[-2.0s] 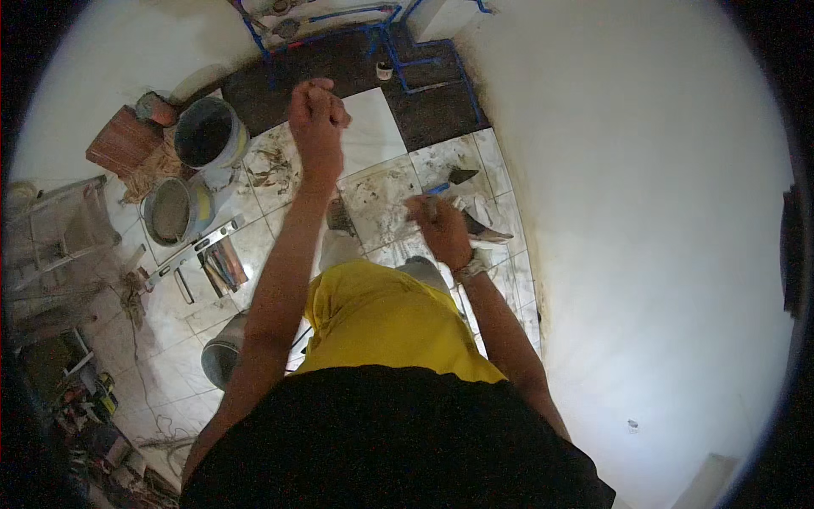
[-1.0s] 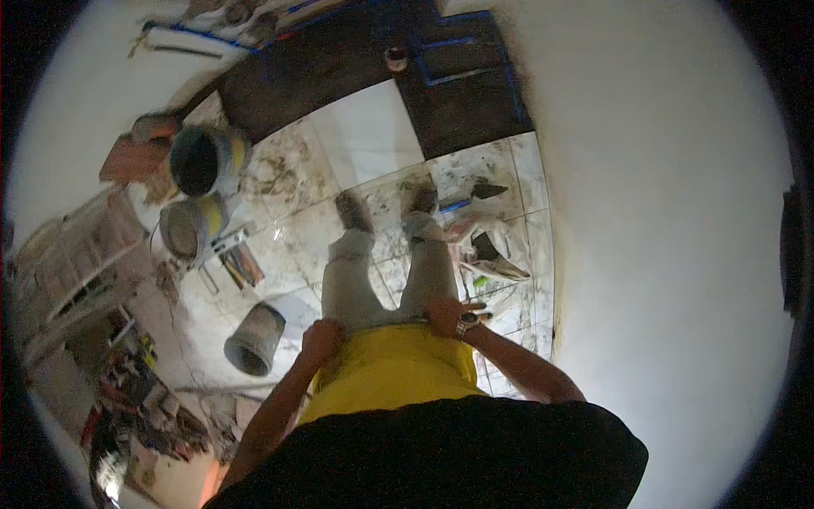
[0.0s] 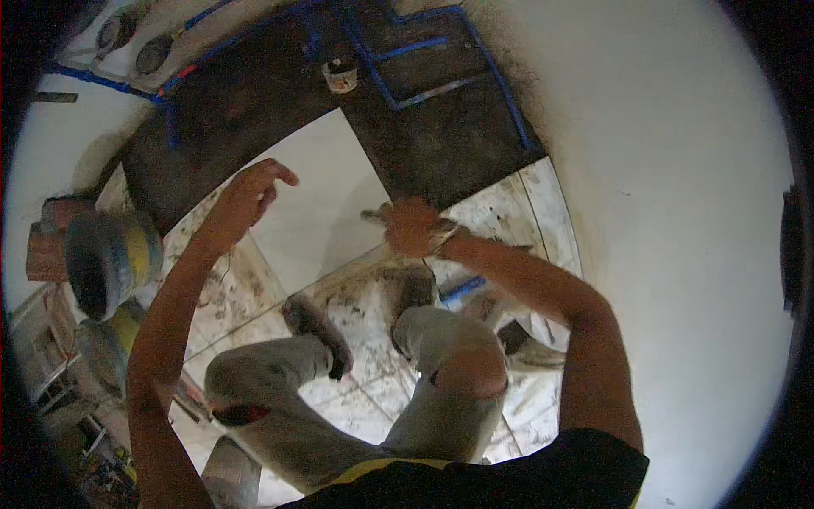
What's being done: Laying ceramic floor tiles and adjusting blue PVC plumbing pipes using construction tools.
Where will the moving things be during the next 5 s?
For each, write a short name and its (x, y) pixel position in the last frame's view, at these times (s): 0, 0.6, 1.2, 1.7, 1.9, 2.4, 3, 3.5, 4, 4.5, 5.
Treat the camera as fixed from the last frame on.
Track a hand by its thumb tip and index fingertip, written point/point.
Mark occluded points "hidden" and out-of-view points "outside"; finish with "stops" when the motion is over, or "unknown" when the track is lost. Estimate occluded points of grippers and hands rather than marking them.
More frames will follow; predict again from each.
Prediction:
orange-handled pliers: (385, 219) (352, 256) (354, 260) (367, 271) stops
thin dark tie wire: hidden hidden hidden (403, 109) (398, 135) (412, 150) (425, 143) (415, 108) (412, 98) (406, 111) (401, 102)
left hand: (283, 195)/(288, 186) (364, 156)/(367, 152) (393, 111)/(388, 110) (408, 104)/(411, 98) (407, 99)/(412, 95) (412, 136)/(412, 123) (414, 138)/(413, 134) (389, 90)/(389, 89) (389, 92)/(393, 89) (383, 101)/(390, 96) (385, 95)/(390, 89)
right hand: (386, 238)/(375, 211) (349, 265)/(350, 252) (352, 263)/(350, 254) (404, 167)/(398, 167) (417, 155)/(403, 156) (414, 170)/(409, 173) (442, 149)/(441, 148) (443, 125)/(449, 126) (431, 114)/(436, 109) (423, 135)/(426, 132) (415, 127)/(417, 121)

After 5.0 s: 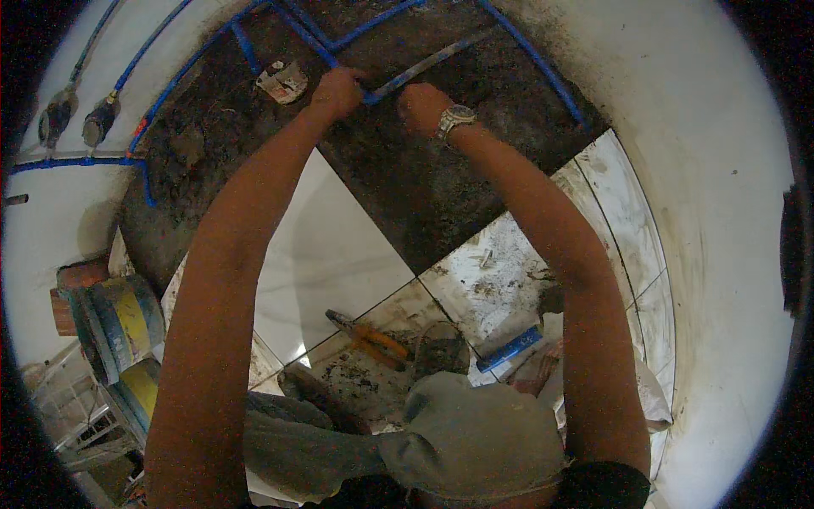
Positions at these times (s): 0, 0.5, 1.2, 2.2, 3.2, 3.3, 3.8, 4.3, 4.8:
left hand: (357, 89)/(365, 80) (369, 80)/(360, 77) (362, 63)/(353, 64) (372, 112)/(385, 96) (362, 114)/(369, 98) (368, 113)/(372, 96) (381, 112)/(381, 99) (379, 97)/(375, 89) (373, 92)/(379, 82)
right hand: (407, 121)/(410, 113) (401, 116)/(405, 107) (397, 105)/(402, 107) (389, 128)/(404, 127) (400, 124)/(405, 129) (392, 114)/(391, 124) (390, 122)/(394, 127) (375, 135)/(384, 132) (403, 105)/(401, 96)

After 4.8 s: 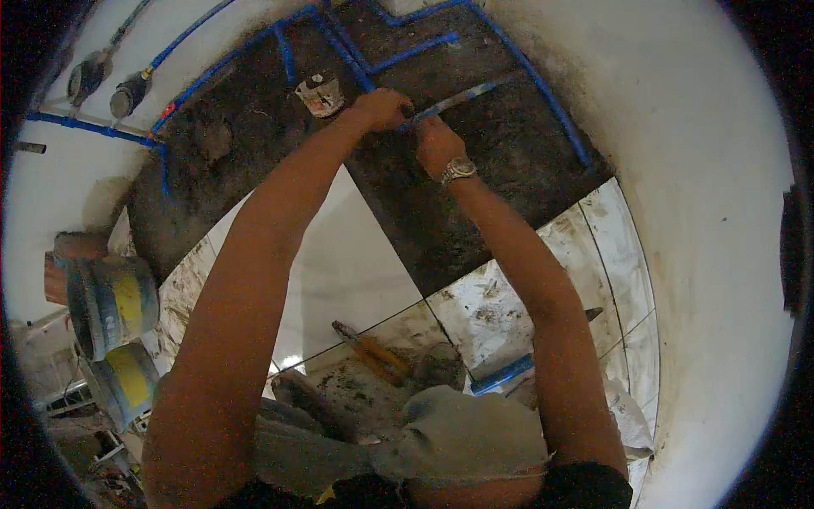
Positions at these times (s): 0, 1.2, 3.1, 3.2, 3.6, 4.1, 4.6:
left hand: (401, 120)/(407, 111) (391, 120)/(405, 115) (383, 125)/(402, 123) (381, 125)/(401, 124) (381, 124)/(398, 115) (405, 95)/(412, 96) (410, 114)/(408, 107)
right hand: (429, 136)/(428, 128) (404, 142)/(404, 135) (409, 126)/(410, 133) (408, 126)/(407, 134) (420, 134)/(421, 128) (419, 135)/(420, 126) (415, 134)/(419, 121)

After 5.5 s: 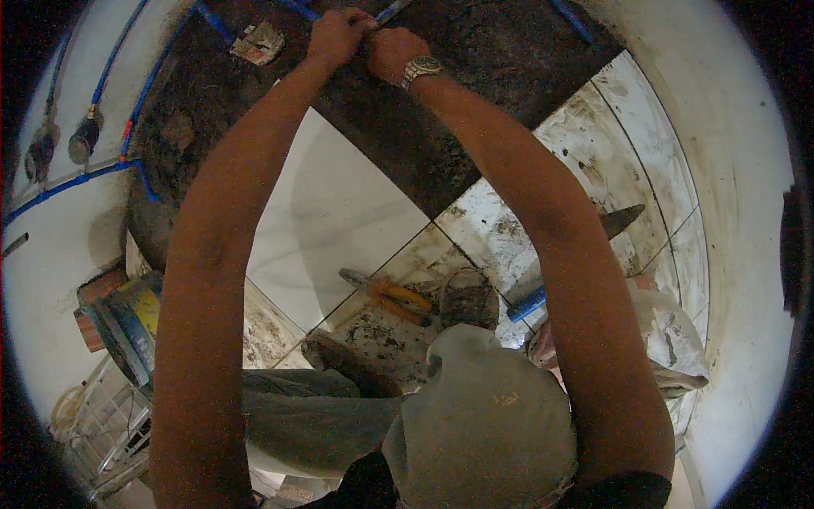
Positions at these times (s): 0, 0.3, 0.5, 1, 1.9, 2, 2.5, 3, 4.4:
thin dark tie wire: (370, 33) (365, 38) (365, 37) (365, 35) (364, 41) (362, 39) (366, 49) (366, 53) (355, 43)
left hand: (377, 21)/(365, 20) (368, 30)/(360, 26) (363, 30)/(356, 29) (363, 28)/(359, 27) (357, 36)/(353, 34) (349, 27)/(340, 25) (360, 47)/(362, 55) (356, 63)/(359, 57) (339, 40)/(341, 35)

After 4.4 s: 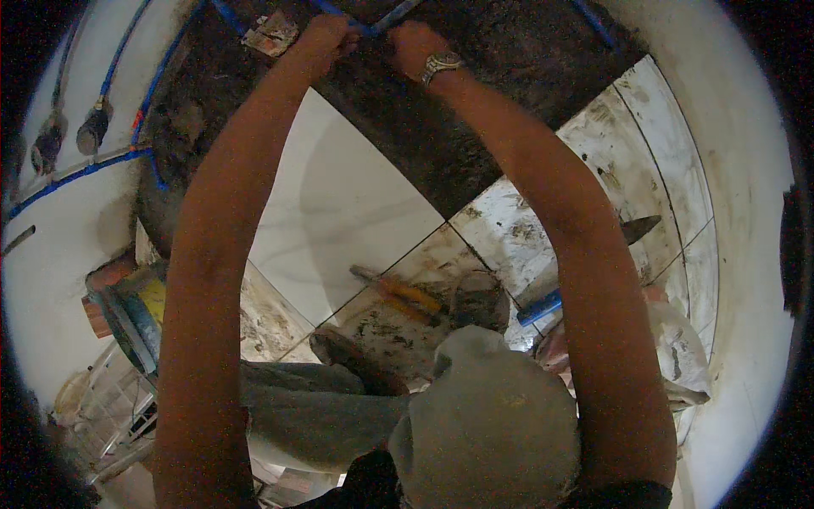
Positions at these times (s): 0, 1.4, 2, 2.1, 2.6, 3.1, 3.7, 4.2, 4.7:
orange-handled pliers: (398, 294) (398, 294) (398, 294) (398, 294) (398, 294) (390, 287) (388, 300) (458, 74) (427, 42)
thin dark tie wire: (371, 36) (382, 35) (379, 32) (380, 31) (379, 28) hidden hidden hidden (393, 29)
left hand: (355, 32)/(357, 27) (379, 34)/(369, 27) (374, 35)/(369, 24) (375, 34)/(369, 23) (374, 34)/(368, 24) (378, 30)/(373, 21) (376, 27)/(380, 20) (381, 32)/(383, 25) (385, 34)/(387, 24)
right hand: (398, 48)/(398, 43) (389, 54)/(396, 41) (387, 38)/(395, 36) (381, 38)/(389, 33) (381, 24)/(393, 20) (407, 300)/(398, 280) (410, 324)/(406, 289) (483, 106)/(469, 72) (452, 59)/(468, 59)

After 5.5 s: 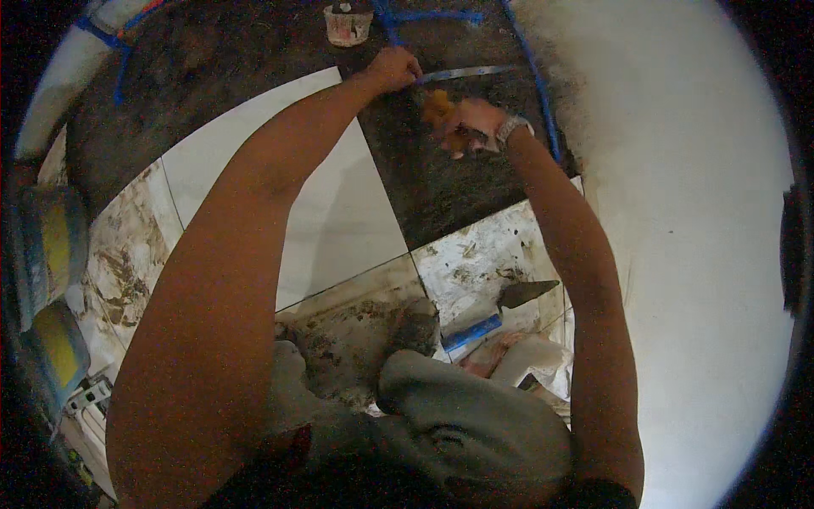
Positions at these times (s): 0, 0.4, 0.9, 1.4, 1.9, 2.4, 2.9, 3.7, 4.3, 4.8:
orange-handled pliers: (440, 109) (451, 119) (443, 111) (442, 109) (434, 120) (458, 122) (451, 95) (447, 99) (443, 102) (439, 112)
right hand: (445, 125)/(449, 137) (456, 144)/(460, 142) (439, 114)/(450, 143) (438, 114)/(448, 141) (442, 130)/(430, 132) (466, 155)/(462, 131) (476, 118)/(469, 95) (465, 121)/(465, 101) (465, 127)/(464, 112) (446, 139)/(445, 121)

